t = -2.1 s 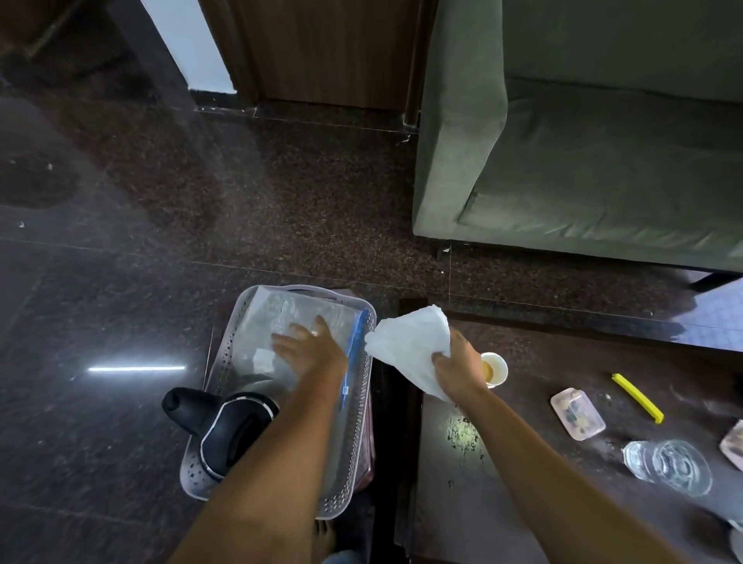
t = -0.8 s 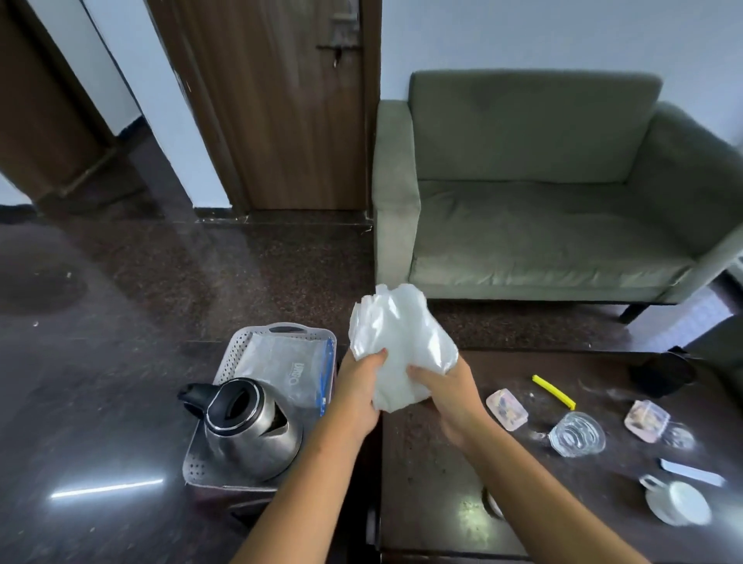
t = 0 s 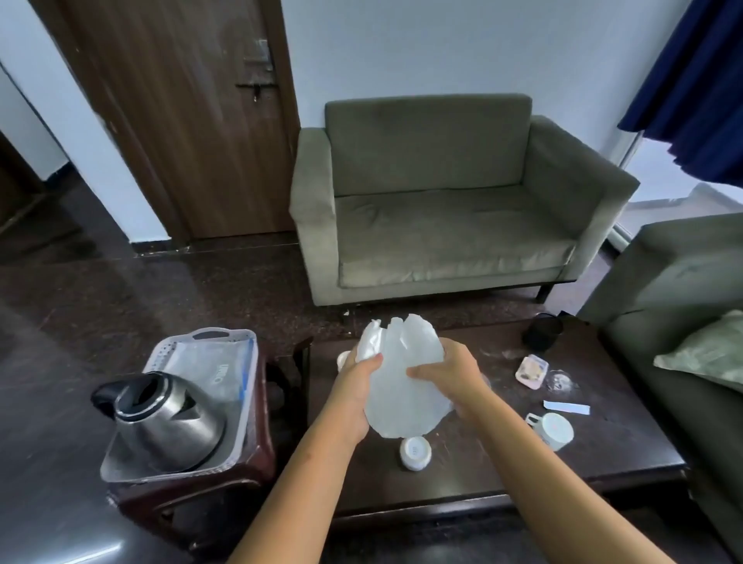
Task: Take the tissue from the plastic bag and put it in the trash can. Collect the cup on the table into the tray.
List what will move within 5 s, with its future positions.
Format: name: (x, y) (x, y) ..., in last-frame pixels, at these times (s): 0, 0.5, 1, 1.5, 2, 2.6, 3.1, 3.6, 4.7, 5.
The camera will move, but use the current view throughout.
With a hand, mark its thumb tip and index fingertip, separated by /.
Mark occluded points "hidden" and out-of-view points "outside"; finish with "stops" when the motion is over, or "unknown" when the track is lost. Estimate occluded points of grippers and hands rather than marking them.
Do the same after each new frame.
white tissue: (404, 377) (500, 338) (525, 316) (557, 330) (566, 344) (540, 334) (532, 340) (556, 317) (551, 320) (551, 320)
left hand: (380, 352)/(378, 339) (507, 302)/(499, 292) (508, 280)/(527, 286) (543, 288)/(566, 298) (557, 311)/(569, 321) (554, 331)/(561, 334) (540, 338)/(544, 338) (521, 343)/(517, 348) (383, 439)/(383, 435) (403, 448)/(395, 440)
right hand: (405, 370)/(414, 351) (518, 343)/(501, 297) (528, 294)/(524, 290) (561, 311)/(554, 313) (576, 329)/(565, 325) (560, 317)/(547, 314) (546, 326)/(535, 327) (535, 316)/(527, 311) (443, 438)/(432, 431) (438, 445)/(428, 432)

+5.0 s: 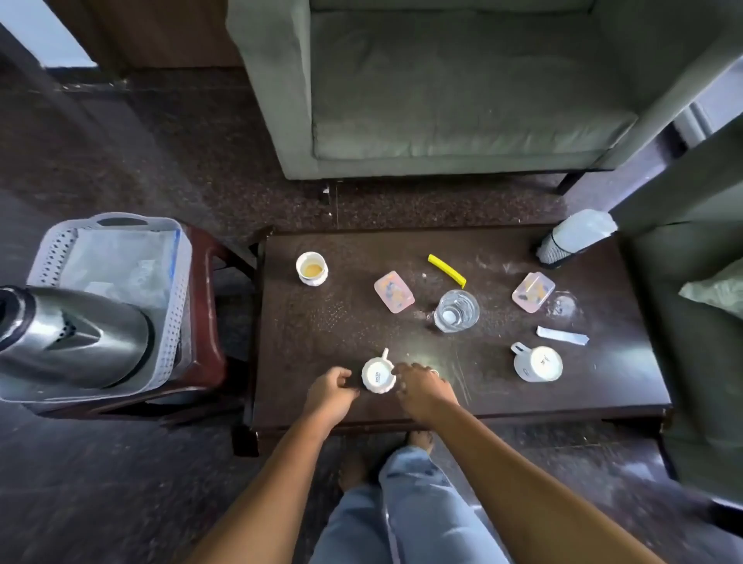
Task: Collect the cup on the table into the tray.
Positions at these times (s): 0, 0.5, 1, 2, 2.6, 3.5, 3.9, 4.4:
white patterned teacup: (378, 374) (384, 374) (411, 378) (483, 339) (468, 339) (177, 356) (97, 271) (53, 244)
white mug with red logo: (539, 363) (539, 363) (547, 362) (520, 348) (520, 337) (270, 356) (215, 289) (139, 259)
left hand: (358, 389)/(351, 374) (401, 394)/(381, 358) (423, 359)/(411, 367) (498, 328)/(488, 322) (481, 296)/(471, 313) (175, 344)/(165, 348) (90, 268)/(88, 263) (34, 255)/(37, 238)
right hand: (401, 388)/(392, 367) (426, 385)/(421, 370) (518, 360)/(523, 344) (524, 354)/(546, 348) (544, 326)/(545, 346) (257, 348)/(272, 375) (203, 297)/(219, 303) (111, 251)/(127, 254)

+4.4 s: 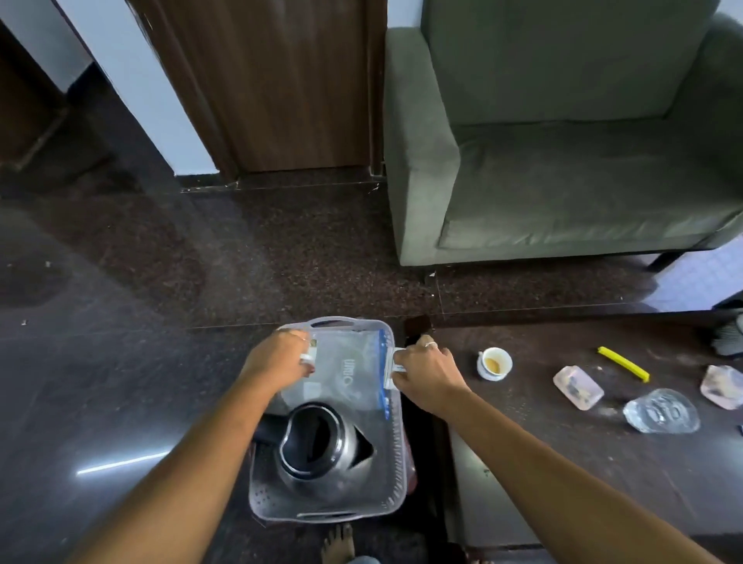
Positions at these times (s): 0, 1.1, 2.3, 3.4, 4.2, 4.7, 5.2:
white patterned teacup: (308, 352) (320, 364) (306, 356) (305, 353) (298, 383) (301, 377) (291, 371)
white mug with red logo: (394, 367) (353, 363) (327, 356) (331, 348) (324, 364) (353, 377) (364, 386)
left hand: (314, 367)/(306, 349) (336, 366)/(315, 331) (291, 360)/(307, 335) (293, 368)/(299, 332) (281, 380)/(300, 380) (305, 379)/(317, 360) (312, 389)/(326, 378)
right hand: (398, 366)/(402, 366) (350, 339)/(362, 343) (351, 363)/(318, 348) (331, 364)/(338, 326) (350, 361)/(310, 353) (373, 373)/(335, 383) (384, 396)/(353, 398)

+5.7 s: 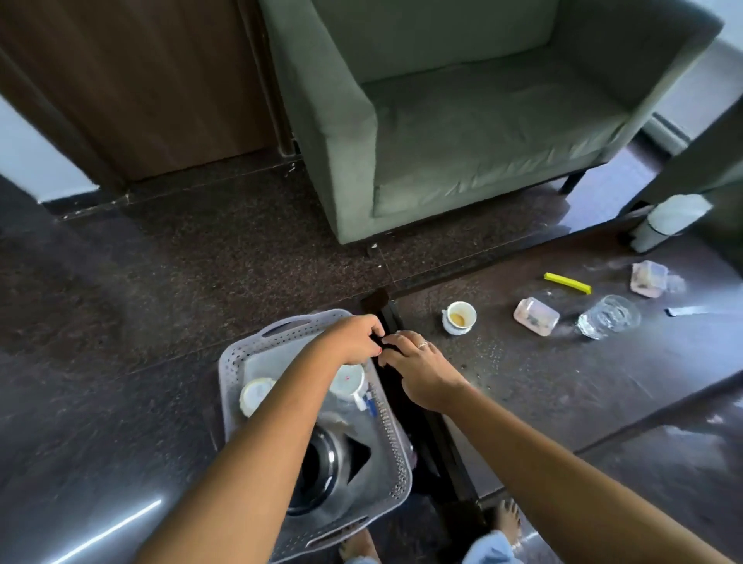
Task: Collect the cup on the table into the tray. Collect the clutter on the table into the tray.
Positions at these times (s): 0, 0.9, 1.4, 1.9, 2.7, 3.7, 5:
white patterned teacup: (258, 397) (258, 397) (258, 397) (262, 398) (257, 396) (274, 397) (274, 397)
white cup with tea: (459, 317) (454, 318) (373, 293) (297, 382) (304, 388) stops
left hand: (378, 345)/(382, 334) (450, 358)/(442, 344) (296, 357)/(300, 338) (254, 415)/(254, 385) (249, 416)/(271, 386) (671, 371)/(671, 358) (684, 311)/(679, 312)
right hand: (404, 368)/(380, 357) (457, 329)/(460, 303) (373, 313)/(375, 280) (302, 402)/(290, 365) (314, 405)/(286, 360) (704, 397)/(682, 369) (693, 312)/(680, 298)

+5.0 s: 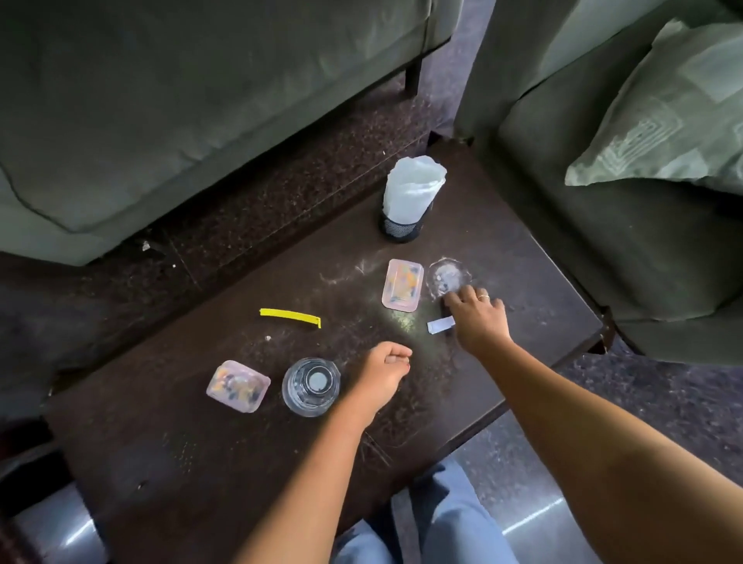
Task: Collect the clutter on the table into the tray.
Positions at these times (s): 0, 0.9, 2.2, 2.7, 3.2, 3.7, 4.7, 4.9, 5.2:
white sealing clip: (446, 323) (229, 326) outside outside outside outside outside outside outside
yellow sealing clip: (290, 315) (291, 314) outside outside outside outside outside outside outside
left hand: (403, 365)/(408, 358) (220, 327)/(221, 323) outside outside outside outside outside outside outside
right hand: (459, 326)/(450, 302) (310, 317)/(309, 307) outside outside outside outside outside outside outside

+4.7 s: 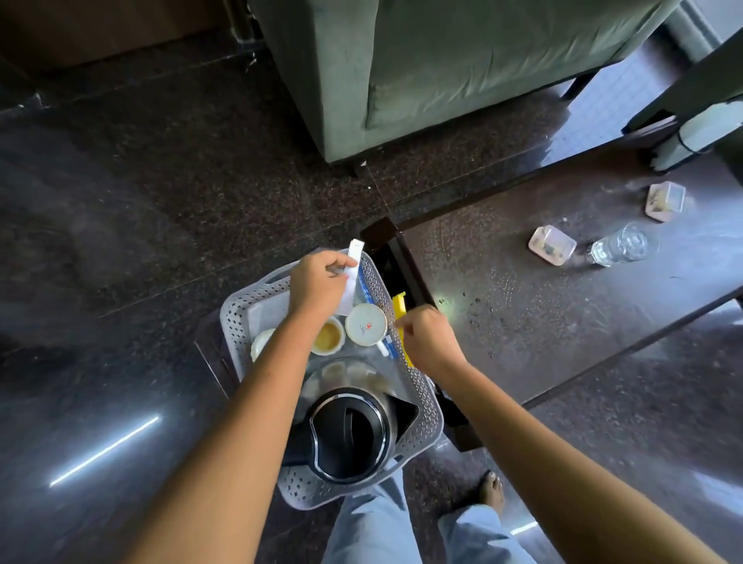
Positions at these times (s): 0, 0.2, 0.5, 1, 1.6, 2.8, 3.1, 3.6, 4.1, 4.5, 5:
white sealing clip: (349, 276) (361, 289) (332, 286) (286, 282) (303, 278) (287, 293) (295, 288) (297, 287) (282, 301) (282, 301) hidden
yellow sealing clip: (403, 326) (401, 363) (379, 282) (321, 282) (323, 283) (325, 284) (324, 283) (323, 284) (302, 283) stops
left hand: (338, 277)/(355, 266) (351, 290)/(363, 275) (319, 290)/(330, 272) (275, 300)/(285, 281) (290, 300)/(301, 281) (280, 315)/(286, 290) (273, 307)/(284, 289) (290, 309)/(292, 303) (432, 288)/(423, 278) (720, 321)/(696, 306) outside
right hand: (418, 335)/(399, 331) (414, 374)/(395, 367) (394, 310)/(379, 297) (346, 292)/(341, 275) (340, 297)/(336, 273) (346, 289)/(337, 288) (343, 289)/(333, 290) (348, 284)/(334, 281) (510, 274)/(481, 268) (729, 307)/(693, 299) outside/(740, 277)

